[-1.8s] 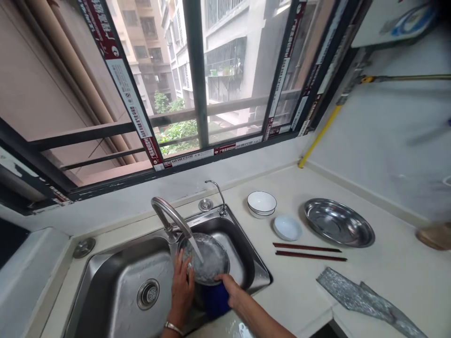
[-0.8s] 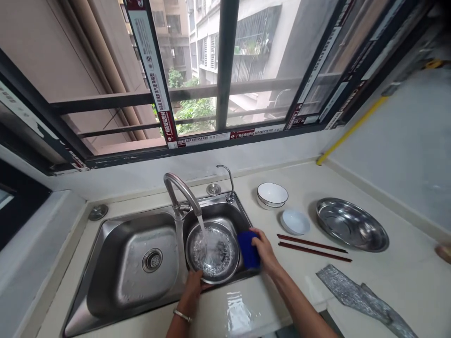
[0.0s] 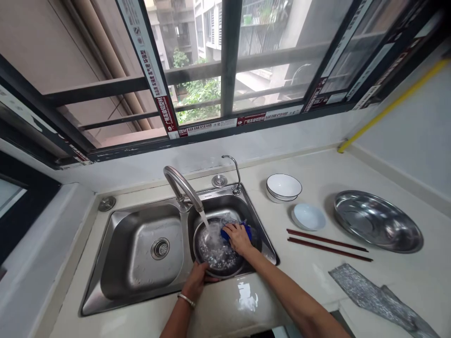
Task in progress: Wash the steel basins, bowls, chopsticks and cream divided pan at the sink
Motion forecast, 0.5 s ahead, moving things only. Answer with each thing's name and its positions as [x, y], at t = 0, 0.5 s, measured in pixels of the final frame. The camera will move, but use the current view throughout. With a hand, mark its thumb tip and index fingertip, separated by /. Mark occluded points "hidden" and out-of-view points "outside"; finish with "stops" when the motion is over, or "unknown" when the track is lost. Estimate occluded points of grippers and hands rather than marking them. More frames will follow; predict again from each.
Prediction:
blue cloth: [236, 234] [222, 246]
right hand: [230, 236]/[221, 229] [218, 255]/[209, 243]

